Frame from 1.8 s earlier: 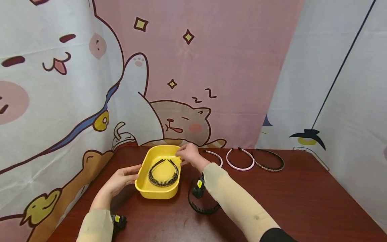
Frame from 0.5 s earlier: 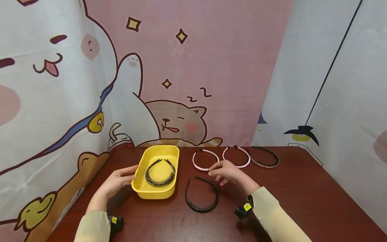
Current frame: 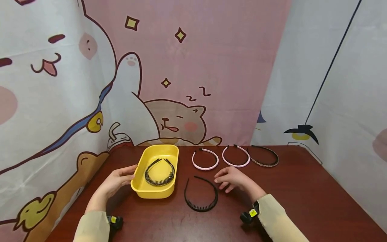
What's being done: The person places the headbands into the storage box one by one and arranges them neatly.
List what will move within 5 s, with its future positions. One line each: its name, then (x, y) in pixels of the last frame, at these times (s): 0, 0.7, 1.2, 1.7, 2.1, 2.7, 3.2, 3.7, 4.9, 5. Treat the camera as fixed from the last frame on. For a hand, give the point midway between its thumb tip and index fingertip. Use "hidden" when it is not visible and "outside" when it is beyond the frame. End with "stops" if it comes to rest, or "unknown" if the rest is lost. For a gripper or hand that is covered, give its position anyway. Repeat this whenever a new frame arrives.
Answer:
black toothed headband: (201, 208) (201, 208) (201, 208) (201, 209) (202, 210) (203, 210) (204, 209) (204, 208) (208, 213) (208, 213)
right hand: (219, 180) (217, 185) (217, 188) (216, 188) (217, 189) (218, 188) (219, 186) stops

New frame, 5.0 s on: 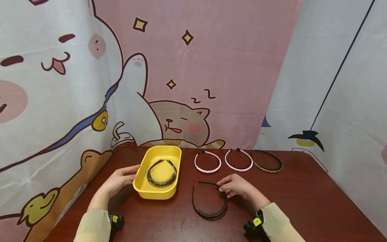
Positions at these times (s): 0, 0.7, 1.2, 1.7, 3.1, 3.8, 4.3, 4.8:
black toothed headband: (209, 216) (209, 202) (209, 199) (211, 190) (195, 178) (186, 173) (179, 170) (171, 168)
right hand: (223, 189) (226, 178) (226, 175) (228, 168) (213, 156) (206, 152) (198, 150) (191, 150)

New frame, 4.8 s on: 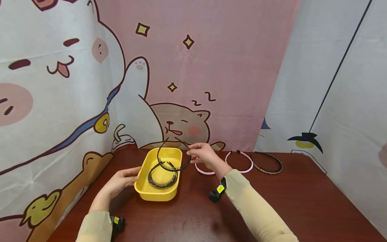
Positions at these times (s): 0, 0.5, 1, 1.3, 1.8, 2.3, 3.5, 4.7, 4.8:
black toothed headband: (172, 169) (167, 169) (164, 170) (162, 172) (161, 175) (161, 178) (162, 175) stops
right hand: (191, 151) (186, 151) (182, 153) (180, 155) (179, 158) (177, 160) (178, 162) (231, 147) (237, 146)

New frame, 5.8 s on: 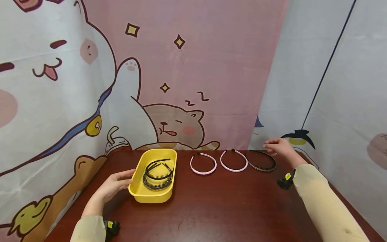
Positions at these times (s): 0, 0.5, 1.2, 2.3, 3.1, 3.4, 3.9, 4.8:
right hand: (269, 144) (274, 150) (280, 154) (279, 161) (281, 164) stops

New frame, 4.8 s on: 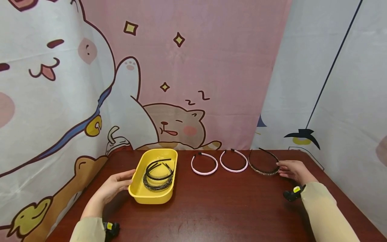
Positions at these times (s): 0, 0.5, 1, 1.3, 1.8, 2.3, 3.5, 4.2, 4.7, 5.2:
dark beaded headband: (265, 173) (264, 171) (258, 169) (252, 170) (246, 171) (238, 174) (225, 177) (220, 180) (216, 181) (213, 182)
right hand: (282, 164) (283, 161) (277, 159) (271, 159) (264, 160) (257, 160) (244, 162) (240, 163) (235, 165) (232, 165)

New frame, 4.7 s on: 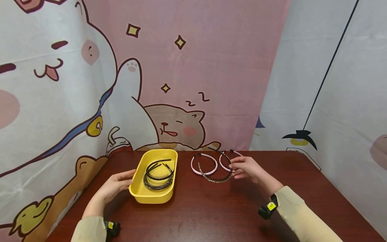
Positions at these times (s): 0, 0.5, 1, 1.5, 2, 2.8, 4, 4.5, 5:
dark beaded headband: (215, 181) (212, 182) (209, 182) (203, 182) (198, 183) (186, 183) (168, 177) (161, 177) (157, 174)
right hand: (234, 165) (231, 165) (228, 165) (223, 165) (217, 166) (205, 166) (187, 162) (180, 162) (175, 163)

